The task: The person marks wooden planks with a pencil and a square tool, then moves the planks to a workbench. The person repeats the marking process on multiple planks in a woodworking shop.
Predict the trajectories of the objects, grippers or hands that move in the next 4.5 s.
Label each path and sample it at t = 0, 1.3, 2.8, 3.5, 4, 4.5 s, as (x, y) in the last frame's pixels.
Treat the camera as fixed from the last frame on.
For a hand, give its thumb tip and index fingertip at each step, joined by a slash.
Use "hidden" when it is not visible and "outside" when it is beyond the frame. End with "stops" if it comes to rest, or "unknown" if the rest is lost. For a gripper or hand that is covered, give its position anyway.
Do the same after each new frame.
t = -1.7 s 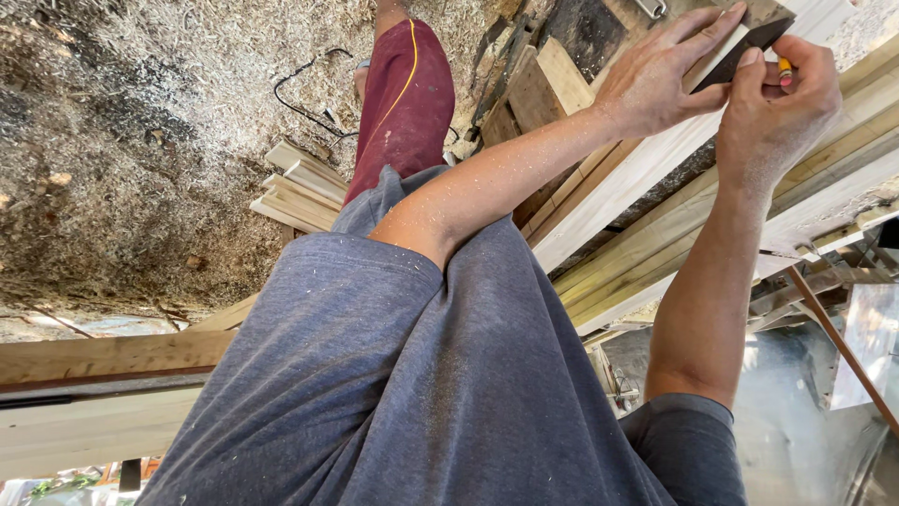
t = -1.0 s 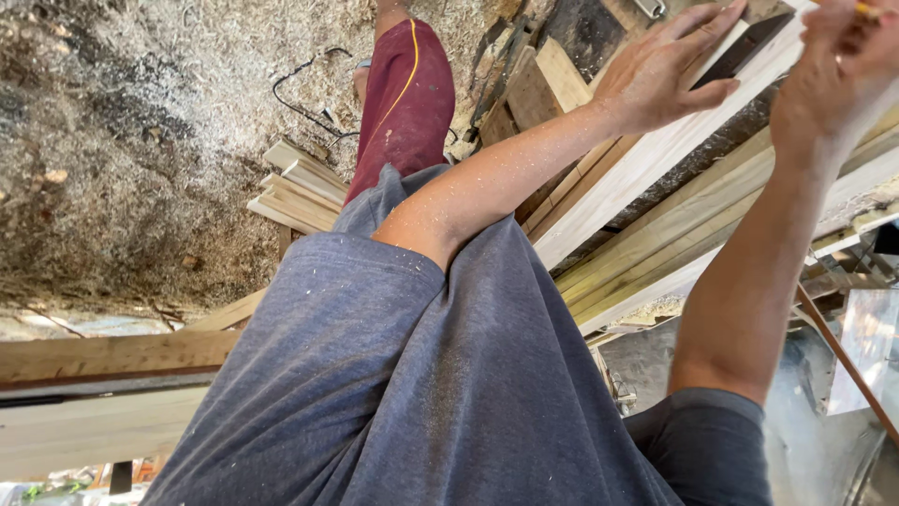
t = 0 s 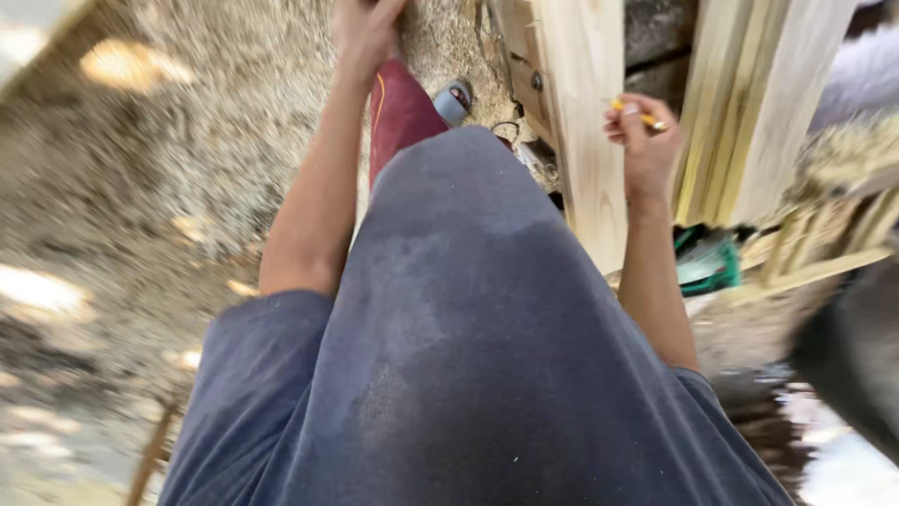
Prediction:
dark metal try square: hidden (269, 42) (469, 184) (355, 212) (345, 235) (372, 114)
yellow pencil: (639, 115) (896, 31) hidden hidden hidden hidden
pale whitish wooden plank: (587, 119) outside (760, 159) stops
left hand: outside (297, 49)/(286, 52) outside outside outside (2, 139)/outside
right hand: (630, 105)/(622, 98) (760, 64)/outside (455, 188)/(441, 199) (342, 218)/(342, 220) (332, 234)/(331, 245) (356, 135)/(359, 140)

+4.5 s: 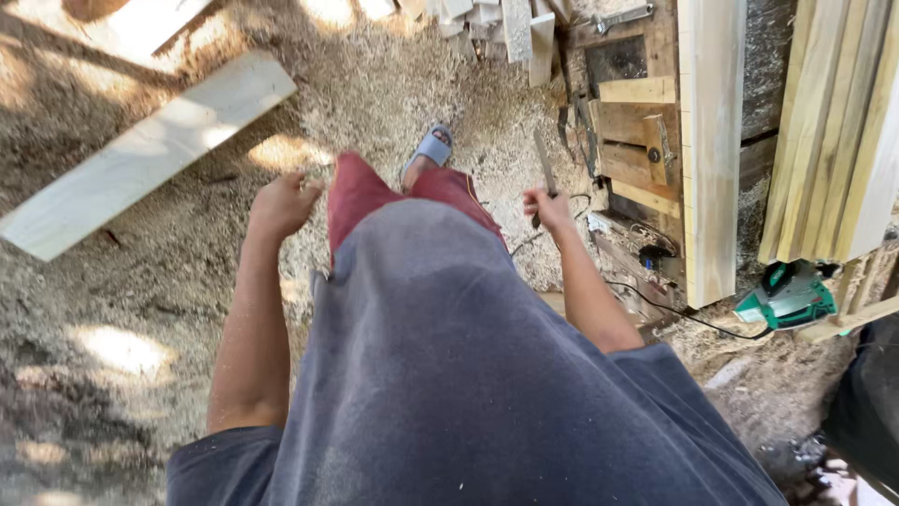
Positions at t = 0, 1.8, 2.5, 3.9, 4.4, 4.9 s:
dark metal try square: (545, 174) (472, 97) (478, 192) (567, 293) (598, 335) (644, 343)
light wooden plank with diagonal grain: hidden hidden outside hidden (717, 350) (794, 347)
right hand: (531, 190)/(528, 195) (453, 101)/(451, 128) (463, 197)/(453, 204) (571, 290)/(561, 271) (614, 330)/(619, 309) (634, 350)/(637, 327)

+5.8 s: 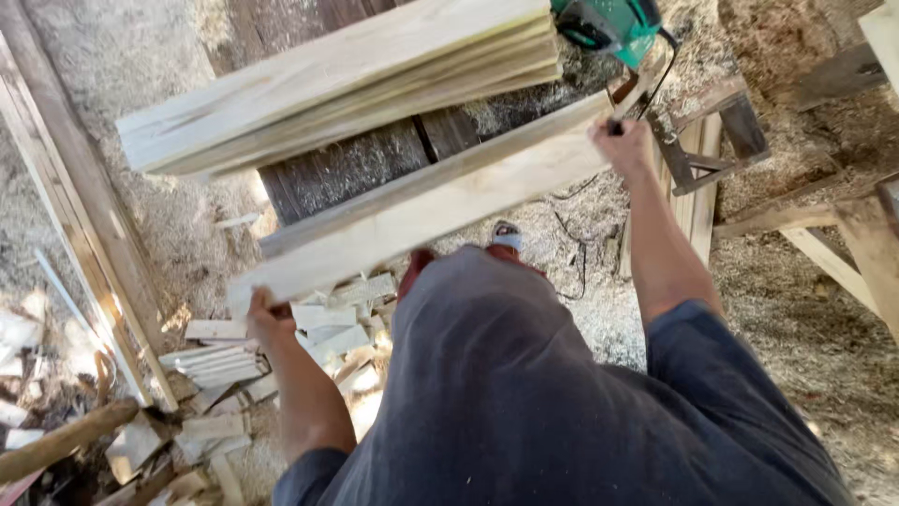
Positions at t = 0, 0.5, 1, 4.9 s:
dark metal try square: (627, 104) (608, 45) outside hidden
light wooden plank with diagonal grain: (428, 211) (422, 197) (436, 187) (472, 169)
left hand: (252, 286)/(258, 283) (281, 266)/(259, 298) (297, 264)/(253, 277) (296, 227)/(263, 217)
right hand: (594, 132)/(600, 138) (557, 77)/(573, 87) (428, 48)/(439, 8) (633, 164)/(636, 171)

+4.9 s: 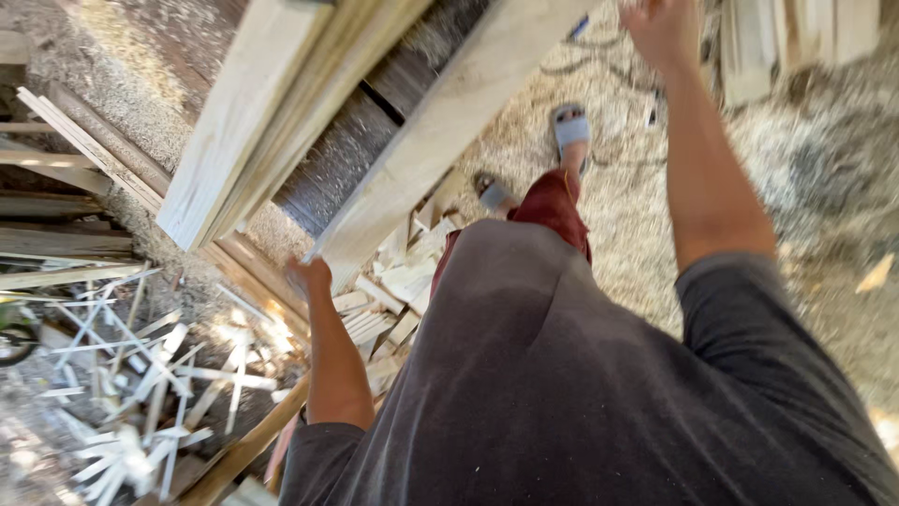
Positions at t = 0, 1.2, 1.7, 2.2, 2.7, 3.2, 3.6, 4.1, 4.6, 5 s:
dark metal try square: hidden hidden outside outside outside (578, 11) outside outside outside (562, 25)
yellow pencil: hidden hidden hidden hidden hidden (687, 120) (661, 60) (611, 8) outside (641, 35)
left hand: (316, 249)/(289, 251) (382, 184)/(361, 191) outside outside (448, 23)/(439, 23) (554, 34)/(545, 27) (570, 11)/(561, 2) (568, 17)/(560, 9) (569, 20)/(560, 11) (546, 44)/(539, 33)
right hand: (654, 2)/(666, 6) (517, 89)/(516, 96) (624, 221)/(614, 229) (609, 264)/(604, 255) (751, 168)/(745, 168) (687, 134)/(682, 134) (660, 69)/(653, 76) (620, 14)/(612, 24) (610, 1)/(602, 18) (657, 42)/(643, 52)

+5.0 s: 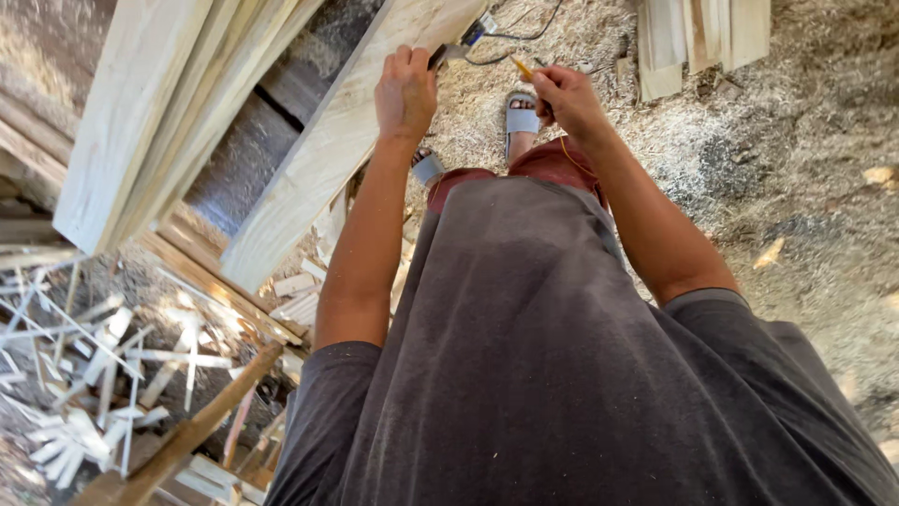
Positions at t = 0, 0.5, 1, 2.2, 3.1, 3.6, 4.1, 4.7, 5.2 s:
dark metal try square: (447, 53) (436, 57) (438, 58) (406, 99) (407, 96) (373, 141) (380, 134) (381, 129) (387, 127)
yellow pencil: (523, 67) (494, 75) (464, 57) (451, 97) (434, 96) (452, 134) (428, 132) (416, 125) (414, 117)
left hand: (433, 71)/(424, 60) (428, 76)/(418, 70) (430, 75)/(421, 67) (400, 111)/(393, 106) (400, 111)/(393, 106) (368, 153)/(362, 147) (372, 144)/(369, 131) (378, 141)/(367, 135) (379, 140)/(371, 134)
right hand: (536, 76)/(527, 83) (501, 86)/(498, 91) (472, 67)/(470, 75) (462, 103)/(459, 111) (446, 103)/(438, 109) (464, 138)/(456, 145) (438, 140)/(432, 143) (424, 135)/(423, 137) (423, 126)/(423, 130)

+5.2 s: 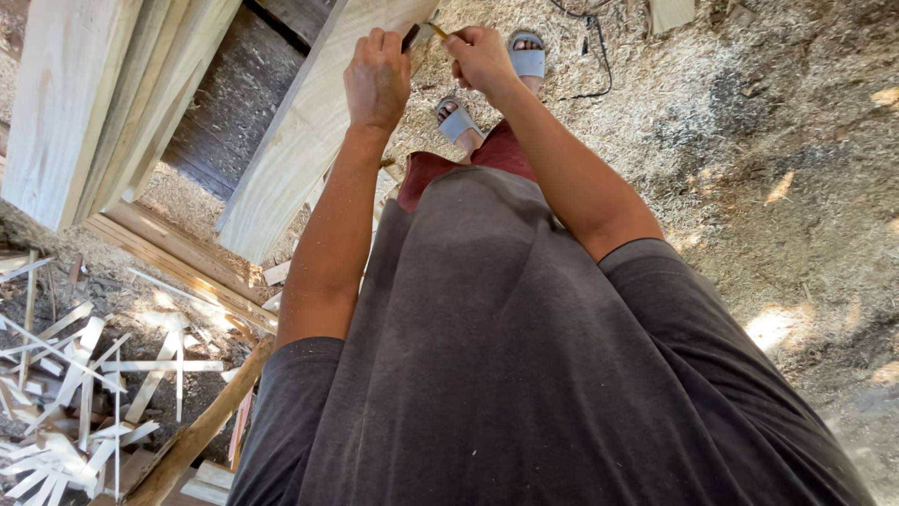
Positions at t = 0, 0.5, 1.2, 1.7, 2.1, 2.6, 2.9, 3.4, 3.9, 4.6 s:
dark metal try square: (416, 37) (424, 36) (409, 58) (405, 66) (416, 43) (383, 87) (371, 105) (370, 105) (390, 69) (398, 68)
yellow pencil: (440, 31) (488, 45) hidden hidden (530, 93) (512, 86) (515, 82) (500, 92) (440, 77) hidden
left hand: (406, 55)/(397, 47) (402, 50)/(393, 54) (393, 80)/(392, 68) (397, 80)/(393, 72) (401, 63)/(387, 62) (369, 103)/(364, 101) (358, 123)/(352, 123) (364, 120)/(359, 114) (383, 87)/(375, 82) (381, 77)/(391, 68)
right hand: (452, 41)/(449, 48) (512, 57)/(494, 61) (574, 134)/(566, 129) (501, 93)/(502, 98) (531, 106)/(524, 98) (517, 98)/(511, 96) (520, 94)/(512, 92) (508, 103)/(500, 98) (450, 86)/(448, 88) (423, 75)/(422, 65)

